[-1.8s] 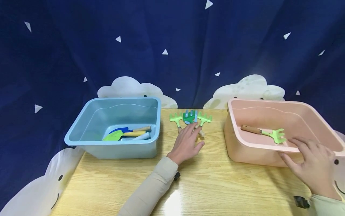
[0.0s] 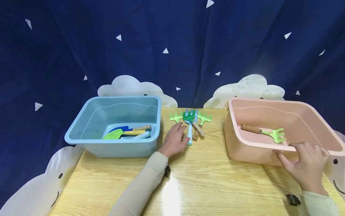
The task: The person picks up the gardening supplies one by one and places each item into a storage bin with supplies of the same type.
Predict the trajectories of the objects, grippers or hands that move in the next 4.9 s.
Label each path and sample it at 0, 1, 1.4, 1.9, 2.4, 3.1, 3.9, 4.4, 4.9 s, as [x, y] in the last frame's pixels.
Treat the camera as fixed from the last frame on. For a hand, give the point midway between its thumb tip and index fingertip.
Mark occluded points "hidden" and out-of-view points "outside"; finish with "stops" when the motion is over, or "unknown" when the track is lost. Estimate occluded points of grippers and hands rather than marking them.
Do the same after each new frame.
light green toy rake with pale wooden handle: [177, 122] [177, 122] [177, 122] [178, 121] [180, 122] [180, 122] [181, 120] [180, 110] [192, 105]
left hand: [189, 131] [185, 129] [185, 129] [183, 132] [183, 128] [183, 125] [184, 126] [184, 119] [194, 114]

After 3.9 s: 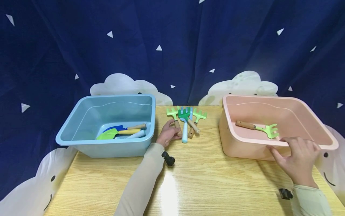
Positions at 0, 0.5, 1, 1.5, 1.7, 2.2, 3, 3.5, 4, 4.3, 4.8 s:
light green toy rake with pale wooden handle: [175, 119] [174, 109] [186, 103] [193, 102] [196, 101] [218, 96] [246, 91] [252, 92] [260, 97] [267, 103] [271, 108]
left hand: [179, 124] [179, 117] [189, 112] [195, 111] [197, 109] [217, 105] [239, 103] [243, 102] [253, 106] [259, 112] [262, 118]

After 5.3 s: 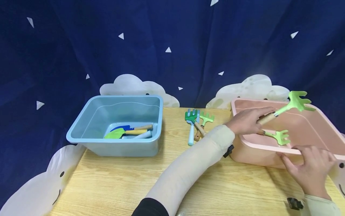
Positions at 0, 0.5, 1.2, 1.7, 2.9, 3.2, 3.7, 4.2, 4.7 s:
light green toy rake with pale wooden handle: [281, 112] [259, 141] stops
left hand: [271, 120] [250, 106] [219, 107] [201, 115] [202, 124] stops

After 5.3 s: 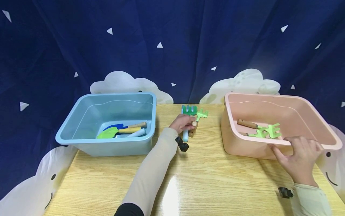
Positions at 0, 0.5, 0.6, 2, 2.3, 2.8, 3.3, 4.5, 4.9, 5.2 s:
dark green toy rake with pale wooden handle: [191, 116] [191, 117] [192, 117] [204, 95] [206, 92] [217, 89] [231, 87] [263, 99] [266, 100] [267, 100]
left hand: [197, 119] [196, 119] [195, 119] [205, 102] [208, 99] [217, 97] [229, 96] [255, 105] [257, 105] [258, 106]

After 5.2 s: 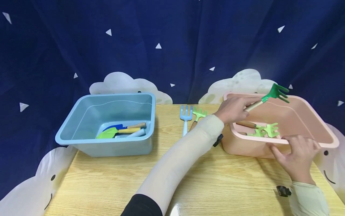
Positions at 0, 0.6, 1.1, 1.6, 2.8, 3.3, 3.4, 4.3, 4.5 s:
dark green toy rake with pale wooden handle: [264, 99] [267, 100] [268, 101] [253, 134] stops
left hand: [256, 105] [258, 104] [259, 106] [246, 94] [192, 111] [187, 120] [186, 121] [186, 126] [186, 127]

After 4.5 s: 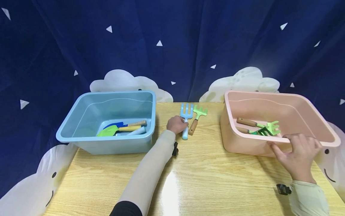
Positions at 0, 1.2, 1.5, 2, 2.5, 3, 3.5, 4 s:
light blue garden fork: [187, 121] [187, 119] [187, 119] [187, 119] [187, 118] [189, 110] [199, 101] [211, 91]
left hand: [187, 125] [188, 120] [188, 121] [189, 122] [189, 121] [190, 115] [200, 107] [211, 99]

